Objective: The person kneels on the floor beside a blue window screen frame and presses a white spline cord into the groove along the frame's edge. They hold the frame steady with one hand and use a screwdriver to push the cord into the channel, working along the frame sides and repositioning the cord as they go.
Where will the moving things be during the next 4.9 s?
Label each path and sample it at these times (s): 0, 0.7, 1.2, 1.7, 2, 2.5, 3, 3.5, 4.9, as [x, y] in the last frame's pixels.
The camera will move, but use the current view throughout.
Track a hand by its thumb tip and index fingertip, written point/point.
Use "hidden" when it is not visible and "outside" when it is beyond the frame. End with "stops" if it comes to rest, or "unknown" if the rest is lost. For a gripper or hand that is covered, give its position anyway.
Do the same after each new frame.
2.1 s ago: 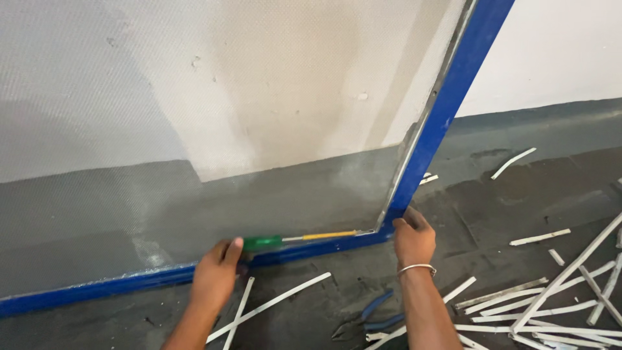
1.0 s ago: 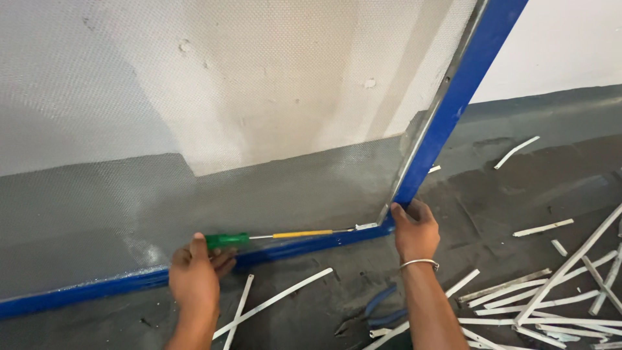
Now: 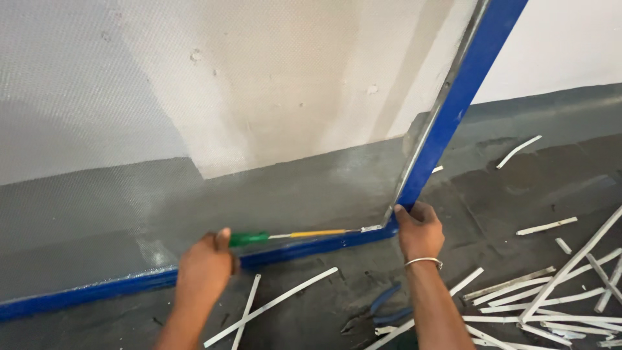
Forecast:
green-handled screwdriver with yellow shaft: [287, 235] [319, 210] [297, 237] [335, 195] [281, 237] [276, 226] [275, 238] [303, 229] [239, 223]
blue window screen frame: [225, 131] [221, 128] [224, 127] [215, 122] [219, 127] [226, 129] [222, 128] [225, 132] [215, 122]
left hand: [229, 231]/[228, 251] [281, 199]/[275, 205] [244, 239]/[241, 257] [324, 174]/[314, 179] [212, 234]/[225, 246] [208, 221]/[219, 239] [204, 237]/[215, 249] [253, 219]/[261, 233] [252, 217]/[248, 211]

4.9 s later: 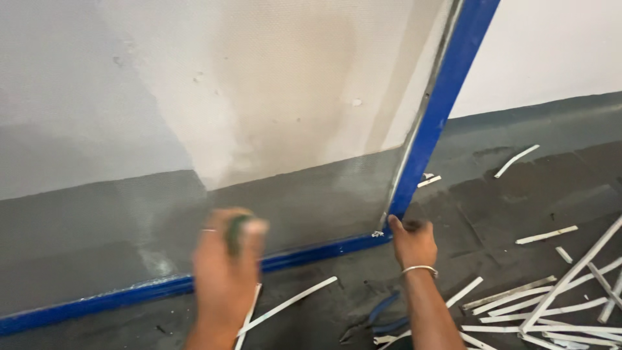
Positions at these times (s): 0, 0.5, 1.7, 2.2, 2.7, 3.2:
green-handled screwdriver with yellow shaft: [238, 233] [212, 309] [203, 295] [207, 293] [207, 293] [197, 296]
blue window screen frame: [219, 136] [218, 135] [213, 132] [210, 126] [210, 124] [201, 119]
short crumpled white strip piece: [377, 234] [371, 235] [366, 236] [376, 234] [371, 240] [323, 227]
left hand: [251, 228]/[247, 221] [261, 274]/[263, 260] [259, 268]/[265, 256] [261, 266]/[266, 256] [261, 266]/[265, 257] [263, 260]/[261, 246]
right hand: [389, 217]/[405, 226] [376, 227]/[369, 241] [371, 225]/[360, 235] [364, 219]/[357, 228] [368, 226]/[362, 234] [317, 219]/[307, 228]

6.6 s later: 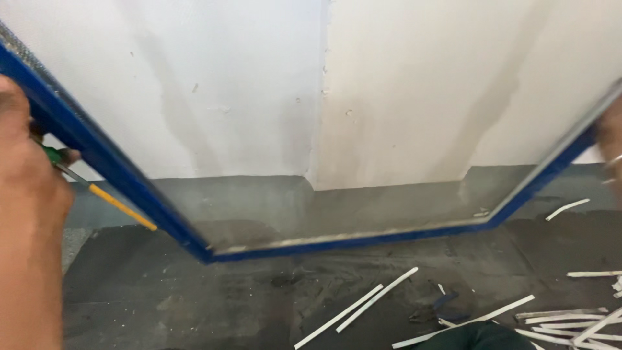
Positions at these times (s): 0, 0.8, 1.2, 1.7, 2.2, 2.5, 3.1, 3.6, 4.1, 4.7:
green-handled screwdriver with yellow shaft: [97, 192] [154, 224] [267, 278] [280, 322] [282, 317] [297, 299] [338, 239] [367, 205] [426, 243] [411, 214]
blue window screen frame: [326, 122] [319, 157] [332, 155] stops
blue-handled pliers: [434, 309] [434, 309] [434, 309] [434, 309] [434, 309] [434, 309] [427, 312] [428, 313] [442, 307] [555, 184]
white plastic strip: [377, 297] [377, 297] [377, 297] [375, 313] [424, 284] [494, 257] stops
left hand: [32, 82]/[33, 85] [132, 158]/[113, 160] [255, 236]/[255, 251] [327, 294]/[326, 286] [337, 298]/[334, 279] [360, 281]/[347, 281] [339, 201]/[333, 225] [386, 192]/[377, 212] [438, 251]/[416, 249] [429, 221]/[413, 227]

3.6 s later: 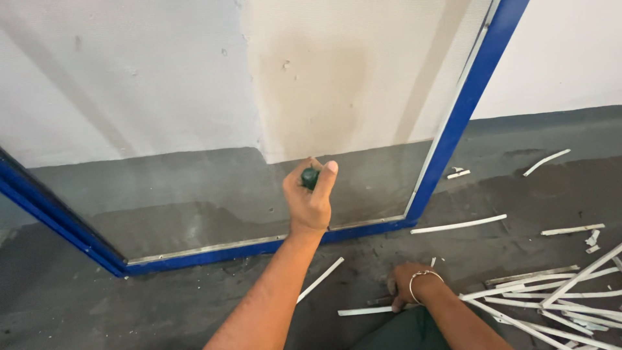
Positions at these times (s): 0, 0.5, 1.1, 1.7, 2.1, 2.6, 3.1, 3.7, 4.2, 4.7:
green-handled screwdriver with yellow shaft: [310, 180] [383, 219] [369, 185] [356, 172] [352, 165] [355, 158] [354, 156] [356, 163] [346, 194] [364, 247]
blue-handled pliers: [395, 286] [408, 280] [536, 144] [515, 122] [590, 26] [576, 32] [378, 140] [417, 288] stops
left hand: [332, 163]/[323, 187] [396, 228]/[371, 227] [389, 191]/[373, 198] [376, 176]/[362, 190] [370, 166]/[361, 180] [370, 162]/[360, 179] [368, 160]/[360, 174] [369, 166]/[362, 177] [316, 240]/[323, 200] [304, 247]/[319, 202]
right hand: [395, 313]/[393, 293] [385, 256]/[389, 248] [448, 168]/[447, 150] [464, 136]/[466, 121] [465, 100]/[470, 77] [442, 114]/[435, 94] [420, 164]/[419, 156] [395, 187]/[398, 181] [339, 163]/[347, 165] [363, 257]/[365, 243]

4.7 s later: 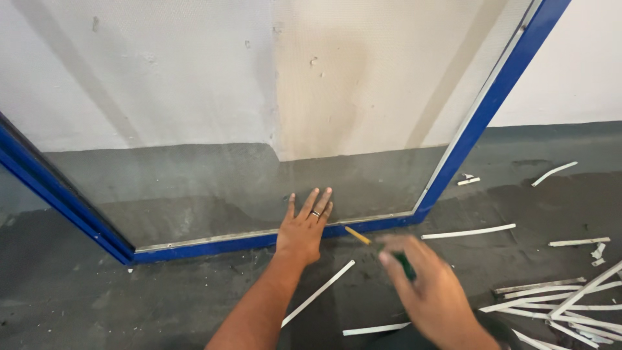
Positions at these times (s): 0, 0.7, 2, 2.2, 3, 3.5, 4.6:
green-handled screwdriver with yellow shaft: [384, 251] [401, 271] [394, 223] [375, 243] [431, 241] [425, 229] [431, 238]
blue window screen frame: [277, 115] [277, 115] [277, 115] [277, 115] [277, 115] [282, 125] [271, 132]
long worn white spline strip: [272, 232] [272, 232] [272, 232] [272, 232] [272, 232] [291, 232] [289, 248]
left hand: [312, 246]/[330, 202] [314, 242]/[322, 212] [253, 266]/[244, 233] [244, 268]/[233, 233] [228, 252]/[194, 255] [165, 256]/[102, 266] [132, 247]/[121, 244]
right hand: [383, 260]/[384, 247] [438, 317]/[423, 280] [417, 229]/[414, 225] [404, 254]/[396, 242] [462, 254]/[453, 239] [463, 242]/[439, 226] [463, 245]/[454, 235]

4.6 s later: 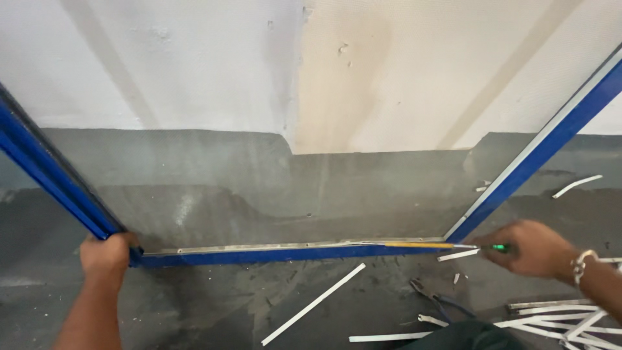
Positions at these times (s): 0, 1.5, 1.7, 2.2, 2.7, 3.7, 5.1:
green-handled screwdriver with yellow shaft: [447, 245] [423, 265] [419, 265] [416, 267] [411, 269] [408, 250] [400, 250]
blue window screen frame: [303, 124] [309, 123] [308, 124] [308, 124] [311, 125] [314, 126] [290, 126]
long worn white spline strip: [299, 245] [298, 249] [297, 248] [297, 246] [297, 246] [296, 246] [281, 244]
left hand: [136, 233]/[124, 229] [130, 236]/[119, 239] [129, 234]/[117, 235] [128, 234]/[115, 235] [128, 236]/[120, 235] [130, 232]/[120, 230] [165, 243]/[136, 231]
right hand: [482, 255]/[472, 243] [438, 272]/[440, 268] [438, 273]/[441, 270] [429, 273]/[440, 279] [421, 276]/[426, 274] [426, 257]/[435, 260] [432, 259]/[435, 252]

